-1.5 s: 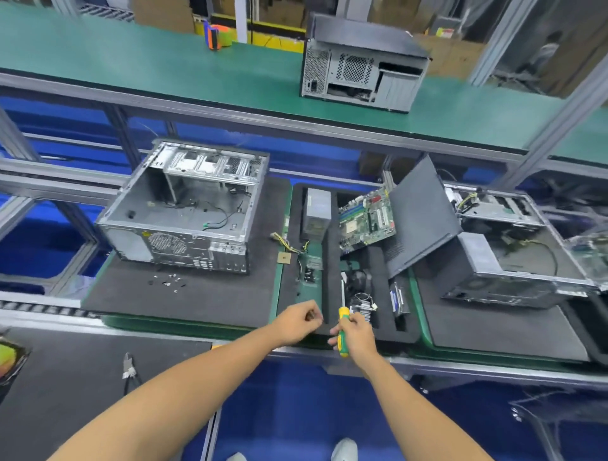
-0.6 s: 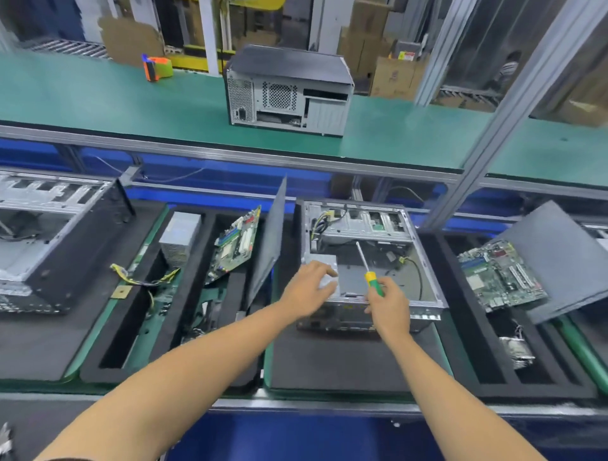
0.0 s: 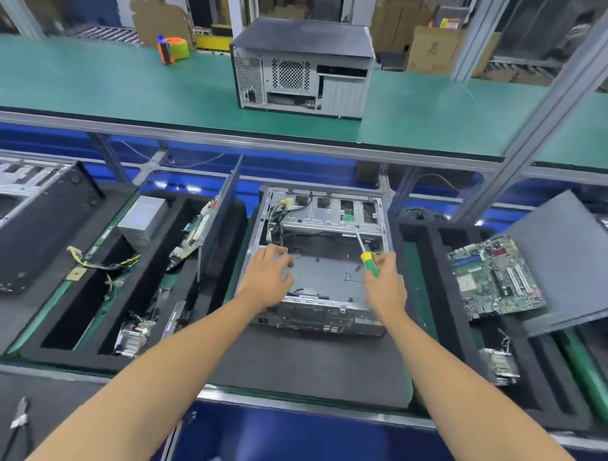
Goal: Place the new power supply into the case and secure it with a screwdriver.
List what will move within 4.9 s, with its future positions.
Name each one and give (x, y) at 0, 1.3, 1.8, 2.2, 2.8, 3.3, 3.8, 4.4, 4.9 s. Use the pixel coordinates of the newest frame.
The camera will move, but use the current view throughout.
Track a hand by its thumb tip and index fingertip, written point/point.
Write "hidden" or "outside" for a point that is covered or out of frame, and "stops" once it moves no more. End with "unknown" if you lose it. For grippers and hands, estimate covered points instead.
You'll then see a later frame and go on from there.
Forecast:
green and yellow screwdriver: (368, 259) (236, 260) (232, 264) (222, 264) (229, 251) (230, 251) (195, 247) (160, 247) (165, 248)
left hand: (290, 277)/(289, 266) (168, 264)/(174, 256) (174, 259)/(173, 258) (187, 267)/(185, 270) (206, 258)/(211, 249) (199, 242)/(208, 262) (197, 239)/(194, 246) (164, 242)/(166, 242) (169, 246)/(172, 244)
right hand: (369, 273)/(375, 266) (235, 262)/(237, 257) (232, 265)/(236, 257) (230, 269)/(229, 256) (238, 259)/(238, 247) (234, 261)/(240, 254) (190, 293)/(201, 261) (198, 292)/(198, 284) (197, 290)/(200, 279)

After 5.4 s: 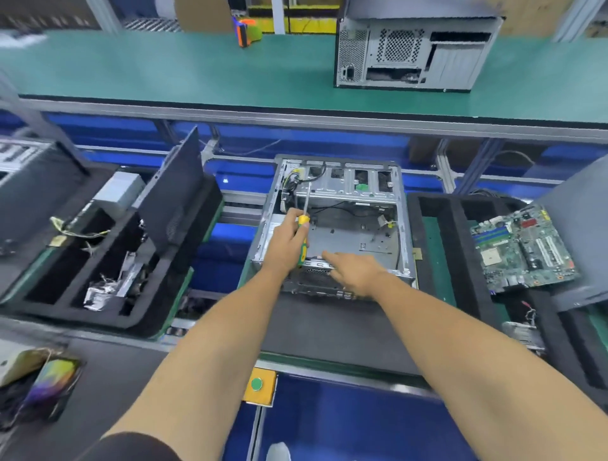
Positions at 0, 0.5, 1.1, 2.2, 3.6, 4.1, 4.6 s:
green and yellow screwdriver: (303, 226) (276, 265) (295, 291) (294, 289) (289, 317) (287, 302) (294, 315)
left hand: (306, 222)/(308, 222) (281, 261)/(285, 266) (294, 298)/(296, 275) (292, 297)/(294, 274) (306, 300)/(290, 307) (294, 293)/(295, 300) (303, 301)/(294, 315)
right hand: (331, 269)/(328, 261) (315, 266)/(303, 253) (312, 267)/(303, 258) (315, 268)/(301, 260) (313, 268)/(305, 258) stops

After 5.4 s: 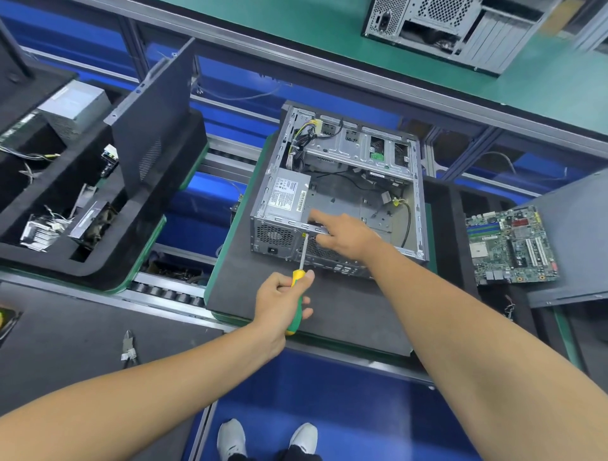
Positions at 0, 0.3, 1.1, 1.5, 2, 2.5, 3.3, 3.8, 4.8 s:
left hand: (311, 270)/(294, 286) (306, 266)/(317, 285) (299, 266)/(303, 286) (304, 265)/(298, 279) (303, 270)/(306, 288) (307, 271)/(292, 284) (307, 269)/(293, 282) (289, 263)/(313, 282) (308, 268)/(293, 280)

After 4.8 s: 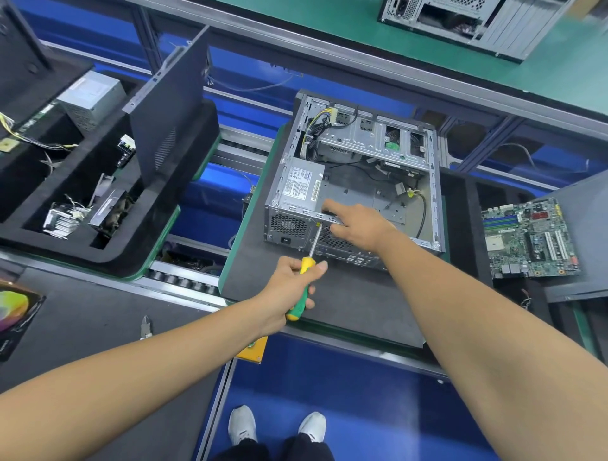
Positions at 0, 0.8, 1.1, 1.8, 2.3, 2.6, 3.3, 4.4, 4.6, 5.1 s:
green and yellow screwdriver: (306, 273) (307, 275) (306, 275) (308, 276) (312, 279) (305, 277) (302, 278) (287, 257) (283, 256) (300, 289)
left hand: (322, 257)/(307, 269) (315, 252)/(305, 268) (309, 251)/(314, 272) (304, 255)/(320, 266) (320, 250)/(320, 260) (316, 236)/(315, 238) (322, 224)/(327, 231) (293, 262)/(283, 259) (285, 261)/(277, 256) (326, 253)/(321, 260)

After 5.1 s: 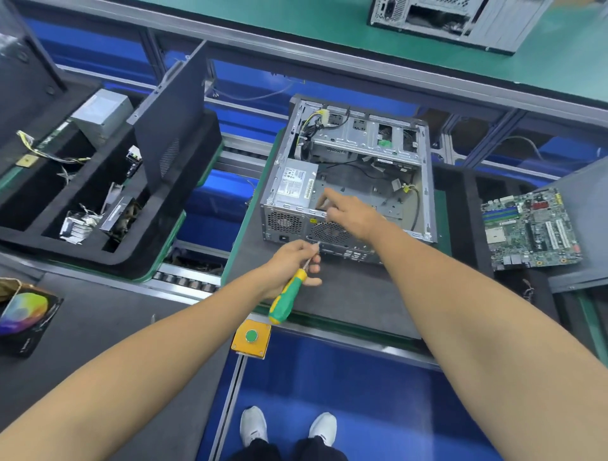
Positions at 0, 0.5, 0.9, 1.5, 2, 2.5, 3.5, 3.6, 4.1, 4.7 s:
green and yellow screwdriver: (295, 283) (328, 283) (336, 283) (335, 290) (349, 288) (358, 277) (345, 278) stops
left hand: (319, 248)/(315, 254) (348, 236)/(349, 240) (354, 233)/(353, 238) (355, 233)/(353, 239) (353, 232)/(353, 242) (368, 248)/(358, 249) (362, 264)/(351, 238) (357, 260)/(340, 249) (342, 253)/(355, 269) (359, 264)/(344, 273)
right hand: (328, 215)/(321, 210) (370, 228)/(363, 226) (374, 235)/(354, 218) stops

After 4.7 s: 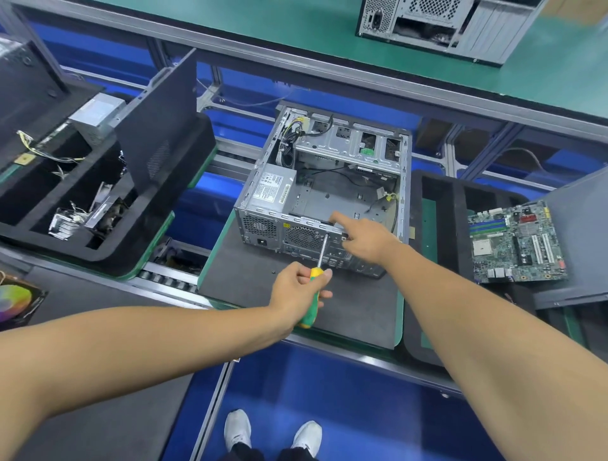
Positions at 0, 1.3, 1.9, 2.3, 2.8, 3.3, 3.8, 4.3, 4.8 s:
left hand: (328, 270)/(314, 279) (323, 269)/(305, 269) (310, 260)/(325, 282) (325, 267)/(310, 281) (310, 261)/(327, 283) (327, 269)/(315, 279) (316, 265)/(327, 277) (329, 273)/(313, 270) (323, 267)/(314, 275)

